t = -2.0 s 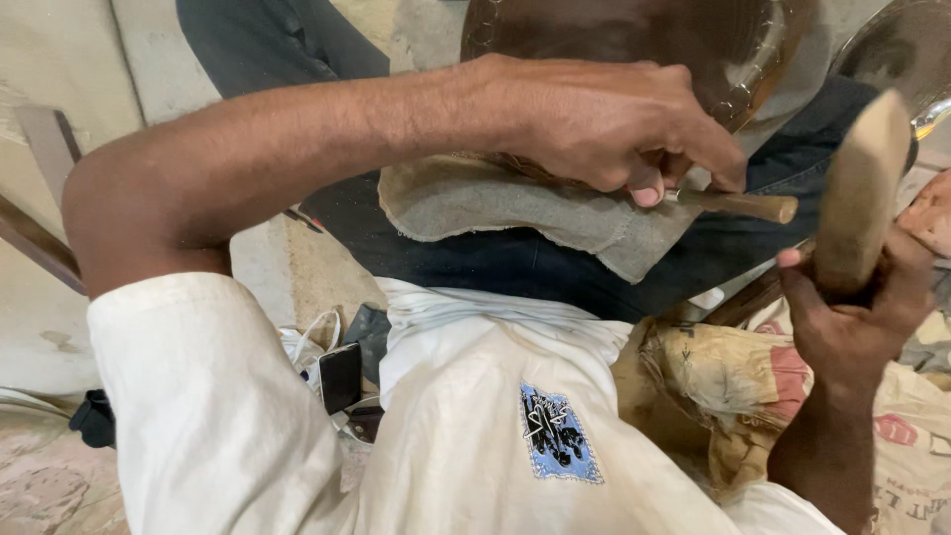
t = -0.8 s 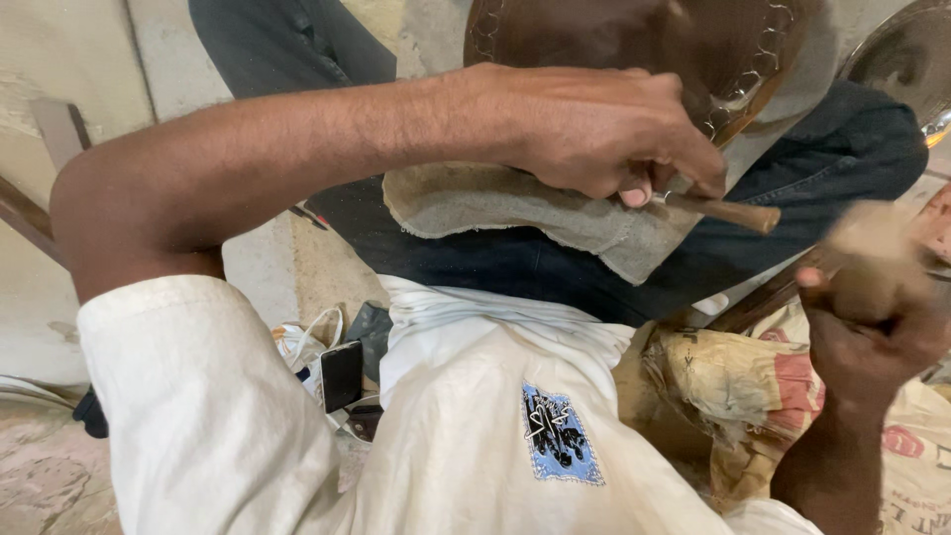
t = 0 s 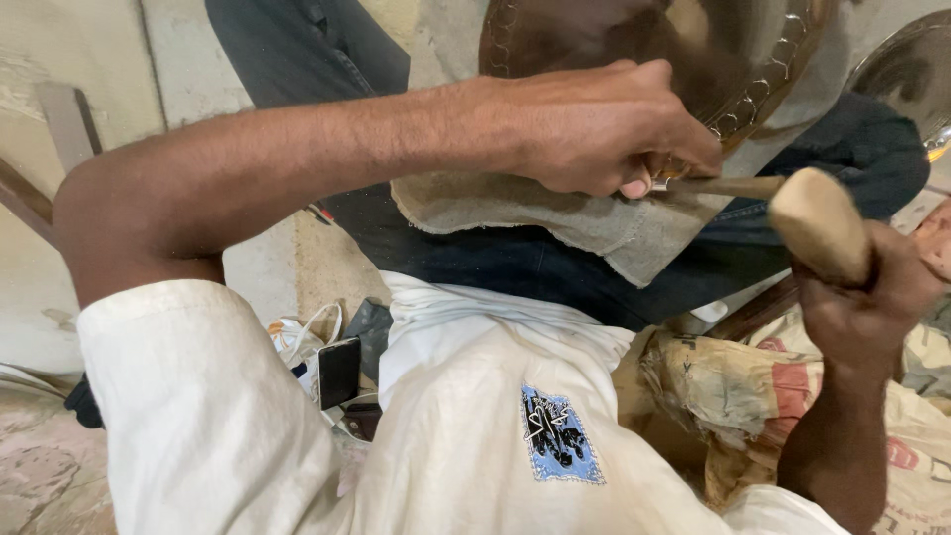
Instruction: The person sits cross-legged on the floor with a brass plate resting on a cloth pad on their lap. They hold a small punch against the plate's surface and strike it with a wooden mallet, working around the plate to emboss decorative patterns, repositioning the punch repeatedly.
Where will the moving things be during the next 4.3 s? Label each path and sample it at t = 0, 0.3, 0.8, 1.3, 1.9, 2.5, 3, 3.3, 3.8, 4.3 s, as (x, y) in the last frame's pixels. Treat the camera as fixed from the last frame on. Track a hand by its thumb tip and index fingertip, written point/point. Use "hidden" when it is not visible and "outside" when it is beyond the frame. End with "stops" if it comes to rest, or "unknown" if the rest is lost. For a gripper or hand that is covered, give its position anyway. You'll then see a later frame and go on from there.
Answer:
wooden mallet: (825, 232) (897, 245) (855, 196) (816, 193) (930, 237) outside outside (950, 204) (936, 186) (862, 146)
small metal punch: (719, 186) (717, 176) (708, 159) (708, 160) (753, 199) (753, 211) (753, 198) (748, 178) (738, 162) (721, 140)
left hand: (654, 187)/(717, 166) (646, 175)/(709, 150) (641, 172)/(704, 133) (637, 167)/(703, 134) (685, 199)/(755, 182) (682, 201)/(745, 192) (676, 192)/(739, 176) (673, 188)/(744, 156) (667, 169)/(736, 134) (651, 157)/(707, 124)
right hand: (794, 247)/(853, 235) (799, 233)/(852, 221) (780, 224)/(818, 222) (786, 219)/(828, 215) (935, 237)/(925, 231) (933, 253)/(912, 250) (909, 240)/(918, 238) (888, 215)/(900, 233) (873, 193)/(902, 177) (857, 187)/(896, 159)

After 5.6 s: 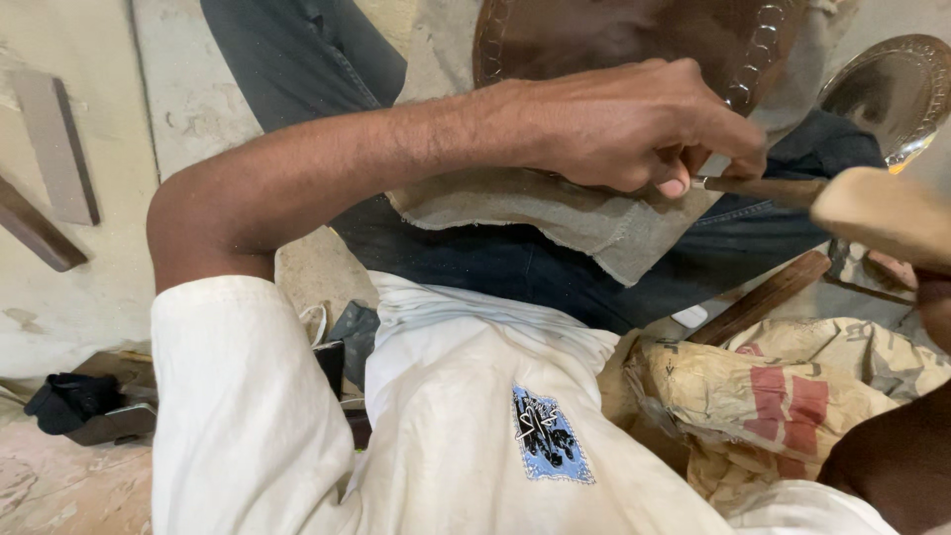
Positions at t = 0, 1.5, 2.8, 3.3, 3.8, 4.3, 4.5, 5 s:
wooden mallet: (895, 220) (880, 163) (890, 54) (864, 113) (894, 296) (812, 281) (806, 284) (874, 302)
small metal punch: (758, 187) (745, 157) (703, 18) (717, 169) (717, 214) (710, 218) (706, 222) (704, 210)
left hand: (690, 192)/(728, 173) (683, 176)/(733, 140) (649, 93)/(688, 30) (659, 182)/(742, 144) (652, 209)/(722, 204) (646, 207)/(718, 202) (643, 208)/(709, 205) (639, 202)/(707, 192)
right hand: (888, 252)/(892, 274) (865, 207)/(880, 221) (788, 95)/(816, 111) (750, 213)/(824, 182) (802, 289)/(850, 283) (781, 299)/(816, 300) (771, 295)/(818, 286) (765, 278)/(840, 263)

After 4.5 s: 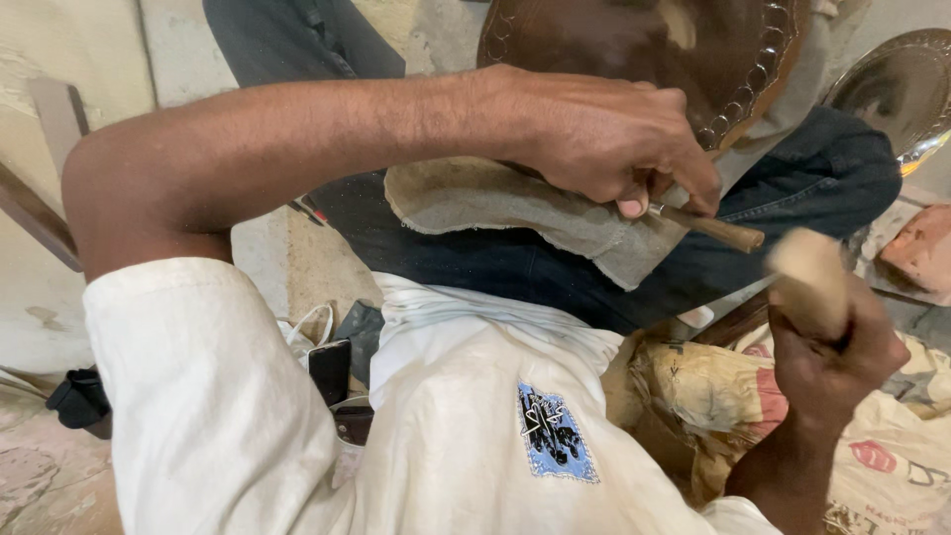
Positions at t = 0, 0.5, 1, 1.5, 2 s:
wooden mallet: (811, 287) (880, 306) (795, 250) (874, 241) (783, 190)
small metal punch: (706, 226) (704, 215) (703, 201) (699, 177) (693, 162)
left hand: (642, 212)/(710, 209) (639, 206)/(707, 196) (637, 198)/(694, 185) (637, 173)/(698, 154) (627, 176)/(680, 136)
right hand: (776, 297)/(824, 289) (769, 281)/(845, 266) (767, 258)/(833, 243) (771, 234)/(828, 213) (764, 225)/(799, 215)

